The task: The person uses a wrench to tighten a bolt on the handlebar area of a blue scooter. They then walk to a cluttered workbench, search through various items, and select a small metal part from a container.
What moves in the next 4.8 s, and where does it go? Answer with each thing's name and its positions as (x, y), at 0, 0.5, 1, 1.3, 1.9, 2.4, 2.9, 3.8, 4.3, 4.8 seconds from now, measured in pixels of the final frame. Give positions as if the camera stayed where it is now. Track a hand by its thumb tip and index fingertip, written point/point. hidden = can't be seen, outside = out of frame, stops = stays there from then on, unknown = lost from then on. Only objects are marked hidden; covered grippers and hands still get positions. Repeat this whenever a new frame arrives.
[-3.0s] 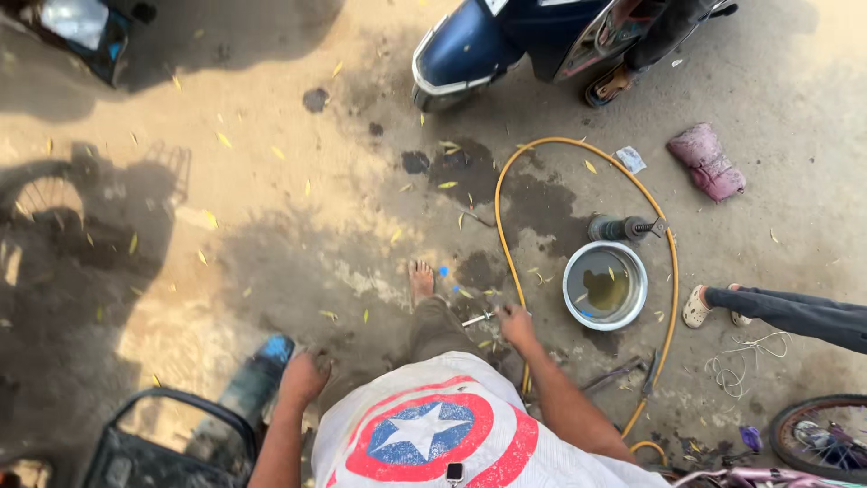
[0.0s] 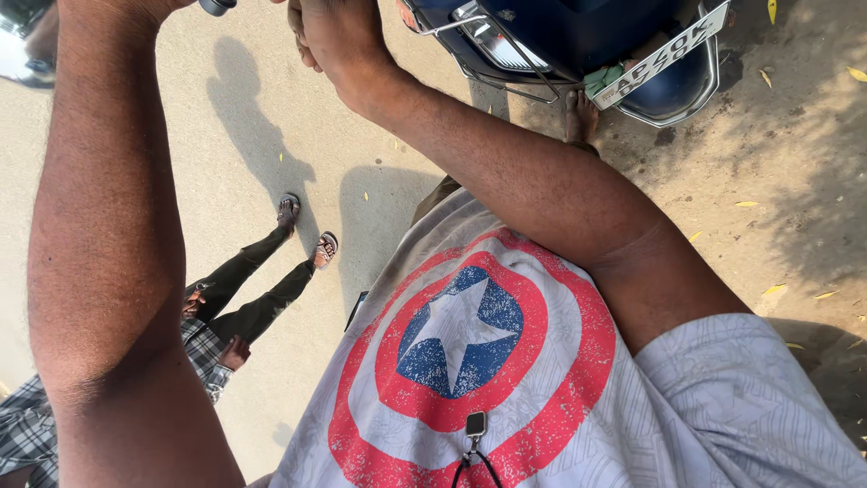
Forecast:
steel open-ended wrench: hidden hidden outside (297, 25) outside outside outside (313, 33) (306, 47) (416, 86)
chrome rear-view mirror: hidden (69, 24) (70, 20) (66, 19) outside (81, 10) (82, 18) (141, 61) (112, 41) (116, 51)
right hand: outside/(290, 27) outside/(319, 27) (353, 9)/(356, 44) outside/(281, 11) outside outside outside/(323, 44) (253, 25)/(257, 50) (299, 17)/(306, 45) (407, 101)/(433, 97)

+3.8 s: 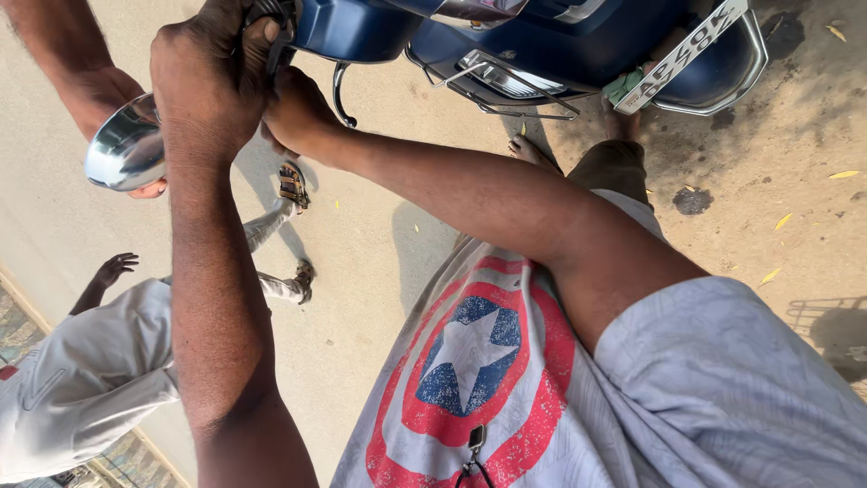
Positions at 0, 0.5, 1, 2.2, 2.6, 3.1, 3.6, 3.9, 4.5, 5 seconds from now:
steel open-ended wrench: (299, 86) (299, 99) (399, 118) (359, 102) (326, 28) (321, 36) (330, 152) (318, 45) (273, 52) (269, 51)
chrome rear-view mirror: (129, 144) (122, 128) (129, 134) (118, 128) (98, 124) (103, 110) (92, 111) (74, 120) (62, 100) (62, 101)
left hand: (266, 23)/(258, 8) (255, 35)/(248, 47) (267, 28)/(261, 38) (271, 6)/outside outside outside (261, 1)/outside (249, 7)/outside (249, 9)/outside outside
right hand: (253, 88)/(260, 109) (288, 74)/(301, 97) (393, 134)/(419, 126) (359, 123)/(364, 120) (325, 27)/(338, 57) (312, 55)/(315, 83) (317, 154)/(327, 147) (320, 43)/(327, 68) (261, 51)/(260, 89) (255, 71)/(276, 109)

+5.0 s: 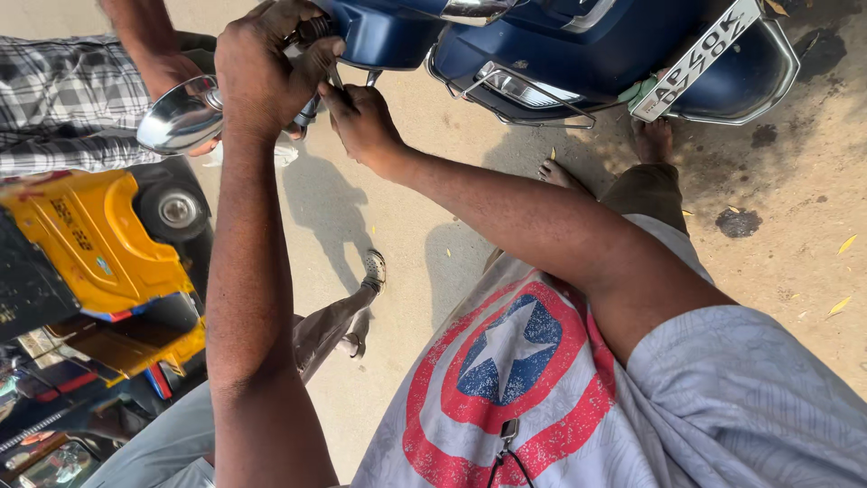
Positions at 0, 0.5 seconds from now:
steel open-ended wrench: (336, 81) (369, 54)
right hand: (324, 98)/(339, 130) (369, 60)/(375, 84)

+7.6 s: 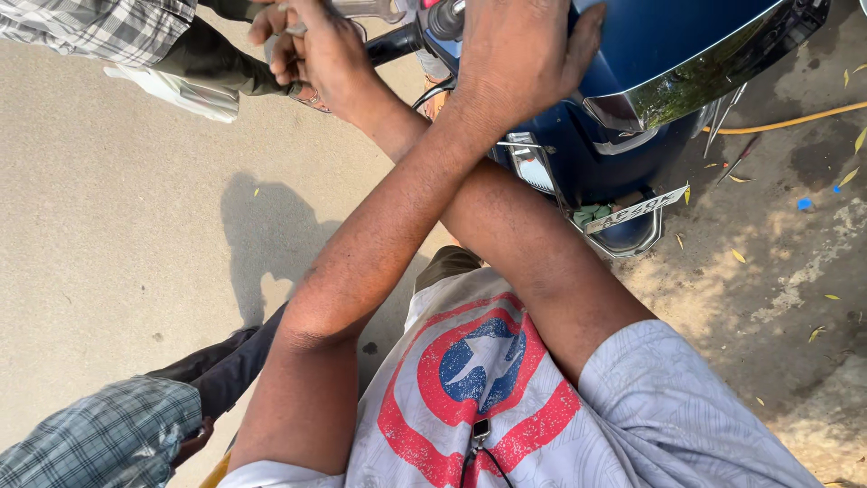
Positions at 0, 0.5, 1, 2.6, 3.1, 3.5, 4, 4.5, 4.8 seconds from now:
steel open-ended wrench: (349, 9) (569, 223) (856, 122) outside outside outside outside outside outside
chrome rear-view mirror: hidden (466, 231) outside (457, 245) (252, 182) (215, 123) (165, 40) (647, 78) (316, 236)
right hand: outside/(245, 23) (535, 225)/(523, 233) (831, 59)/(781, 48) (845, 53)/(759, 82) (842, 65)/(755, 88) (822, 56)/(744, 83) (837, 42)/(760, 64) (839, 27)/(762, 51) (830, 42)/(754, 63)

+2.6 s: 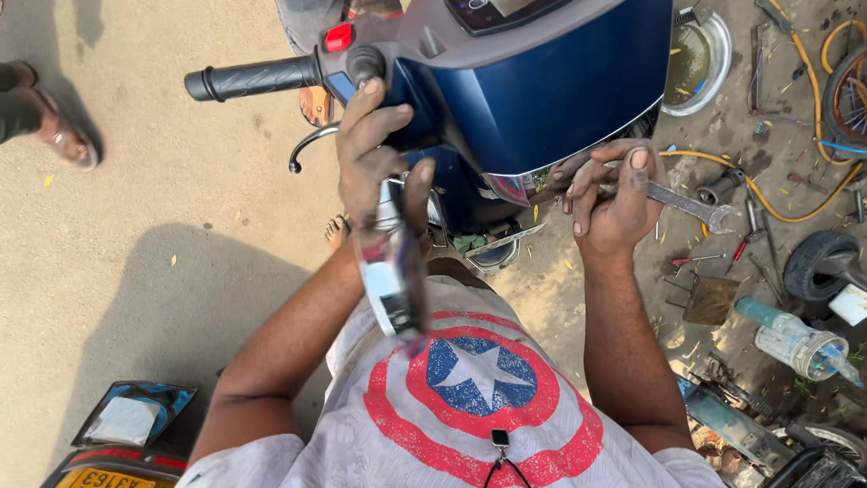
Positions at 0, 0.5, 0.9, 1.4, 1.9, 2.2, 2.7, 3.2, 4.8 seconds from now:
steel open-ended wrench: (664, 195) (663, 203) (659, 194) (674, 198) (661, 192) (666, 198) (657, 191) (660, 197) (645, 214)
chrome rear-view mirror: (393, 278) (157, 207) (108, 134) (34, 23) (542, 151) (251, 274) outside (480, 232) (300, 309)
left hand: (403, 145)/(386, 154) (245, 123)/(281, 129) unknown
right hand: (651, 156)/(603, 161) (650, 165)/(602, 166) (639, 155)/(595, 160) (648, 149)/(606, 150) (650, 140)/(607, 142) (644, 146)/(602, 149) (637, 143)/(600, 145) (638, 150)/(599, 152) (624, 168)/(584, 175)

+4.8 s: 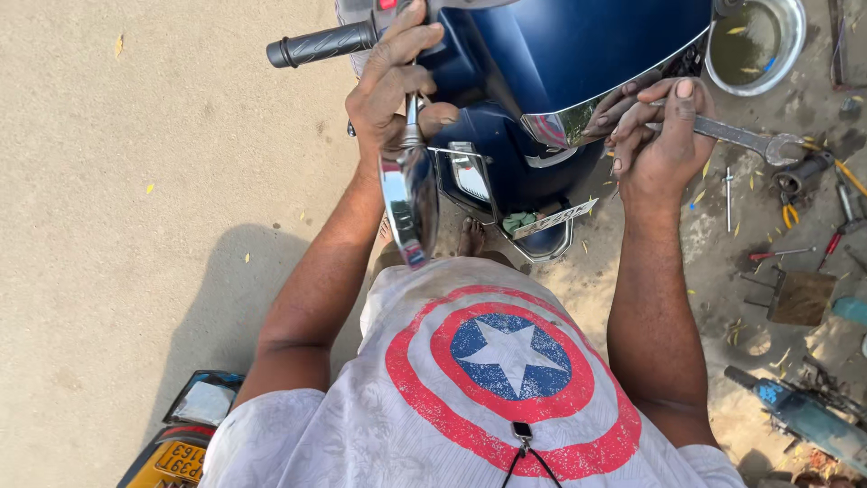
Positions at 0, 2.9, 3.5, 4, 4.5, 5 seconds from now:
steel open-ended wrench: (714, 129) (443, 151) (444, 84) (412, 94) outside (395, 144)
chrome rear-view mirror: (409, 203) hidden hidden hidden (367, 213) (160, 56)
right hand: (691, 85)/(651, 101) (452, 128)/(452, 171) (434, 58)/(423, 93) (419, 62)/(392, 92) outside (382, 167)/(391, 181)

